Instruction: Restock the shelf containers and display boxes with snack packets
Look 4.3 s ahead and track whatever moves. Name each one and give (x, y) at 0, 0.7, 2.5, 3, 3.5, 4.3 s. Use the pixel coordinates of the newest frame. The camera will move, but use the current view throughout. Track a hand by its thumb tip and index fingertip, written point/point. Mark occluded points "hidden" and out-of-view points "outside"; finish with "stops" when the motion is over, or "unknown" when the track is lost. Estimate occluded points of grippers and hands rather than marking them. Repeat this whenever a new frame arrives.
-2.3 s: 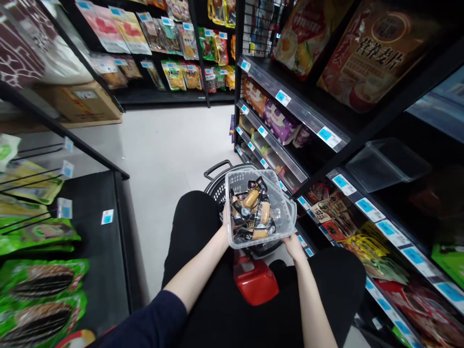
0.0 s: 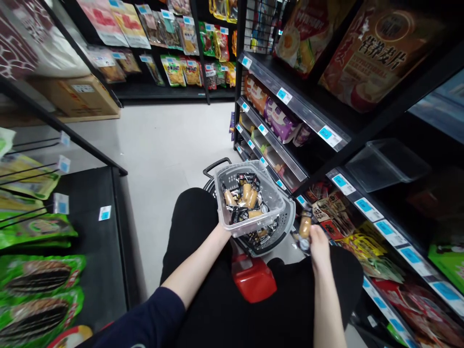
clear plastic container: (249, 197) (268, 227) hidden (308, 290) (321, 280) (314, 279)
black-edged brown snack packet: hidden hidden hidden hidden (309, 255) (325, 214)
left hand: (231, 196)/(245, 194) (243, 200)/(251, 208) unknown
right hand: (311, 222)/(308, 232) (278, 220)/(283, 222) (271, 212)/(267, 214) (355, 285)/(327, 254) (352, 274)/(338, 269) (346, 280)/(334, 277)

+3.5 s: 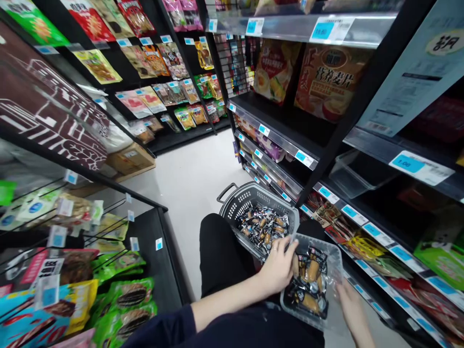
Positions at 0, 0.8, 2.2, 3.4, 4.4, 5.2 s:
clear plastic container: (313, 283) (309, 283) (307, 282) (305, 277) (304, 278) (305, 280)
black-edged brown snack packet: (295, 265) (288, 238) hidden hidden hidden hidden
black-edged brown snack packet: hidden hidden hidden (270, 225) (259, 210) hidden
black-edged brown snack packet: hidden hidden hidden hidden (298, 272) (310, 278)
left hand: (292, 269)/(296, 244) (291, 221)/(290, 229) unknown

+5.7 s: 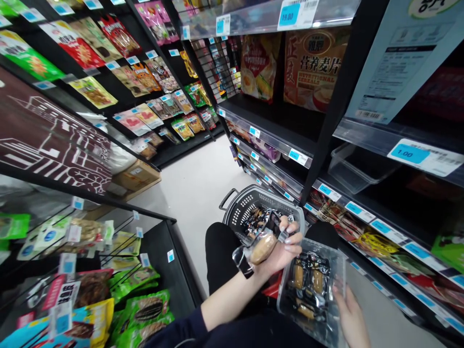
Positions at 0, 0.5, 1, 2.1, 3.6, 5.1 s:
black-edged brown snack packet: (262, 247) (256, 248) (275, 259) hidden hidden hidden
left hand: (281, 219)/(281, 231) (284, 229)/(275, 234) (288, 222)/(280, 235) (305, 292)/(311, 264) (273, 226)/(292, 225) (314, 295)/(312, 255)

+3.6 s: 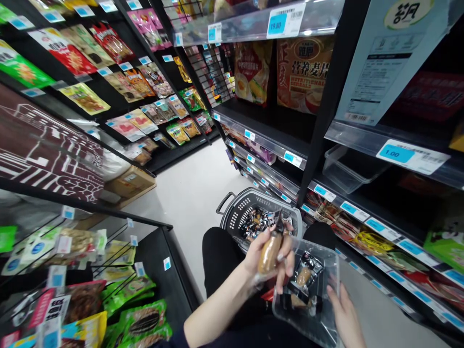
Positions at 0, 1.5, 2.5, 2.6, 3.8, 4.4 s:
black-edged brown snack packet: (304, 276) (309, 274) (272, 263) hidden hidden hidden
black-edged brown snack packet: (299, 302) (299, 302) (299, 302) (299, 302) (308, 285) (309, 273)
left hand: (268, 229)/(287, 227) (313, 297)/(311, 257) (273, 244)/(289, 259) unknown

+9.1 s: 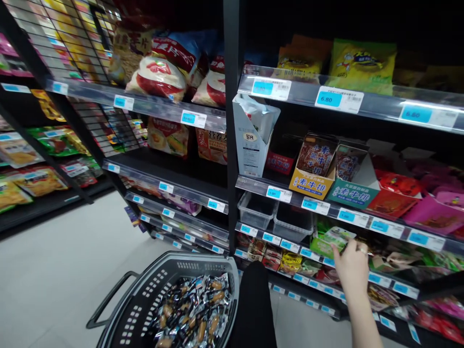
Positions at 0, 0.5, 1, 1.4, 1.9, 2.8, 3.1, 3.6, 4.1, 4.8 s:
green and white snack pouch: (334, 238) (334, 238) (339, 234) (269, 281) (251, 300) (235, 327) (219, 307) (215, 302) (217, 313) (217, 313)
right hand: (335, 242)/(346, 237) (347, 238)/(342, 237) (360, 236)/(353, 232) (283, 253)/(283, 246) (252, 300)/(251, 292) (240, 307)/(235, 304) (275, 285)/(274, 285) (336, 231)/(342, 227) (336, 232)/(334, 226) (333, 228)/(335, 233)

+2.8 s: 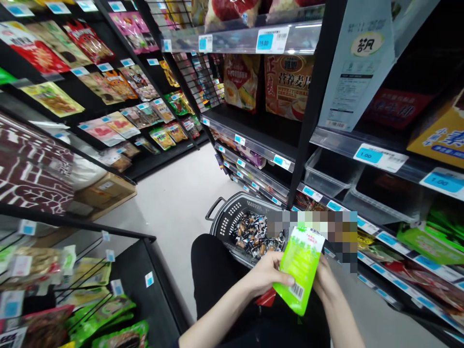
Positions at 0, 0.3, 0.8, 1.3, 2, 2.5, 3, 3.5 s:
green and white snack pouch: (299, 267) (279, 241) (272, 234) (277, 244) (277, 244) (277, 244) hidden hidden
green and white snack pouch: hidden hidden hidden hidden (448, 219) outside (296, 243) (288, 255)
left hand: (296, 288)/(301, 271) (275, 259)/(274, 250) (262, 244)/(264, 242) (293, 262)/(296, 256) (307, 273)/(310, 269) (328, 269)/(333, 273) (304, 257)/(298, 241) (295, 268)/(290, 249)
right hand: (302, 252)/(294, 246) (338, 249)/(333, 247) outside (462, 227)/(460, 217) (459, 221)/(457, 228) outside (314, 272)/(316, 268) (289, 267)/(286, 259)

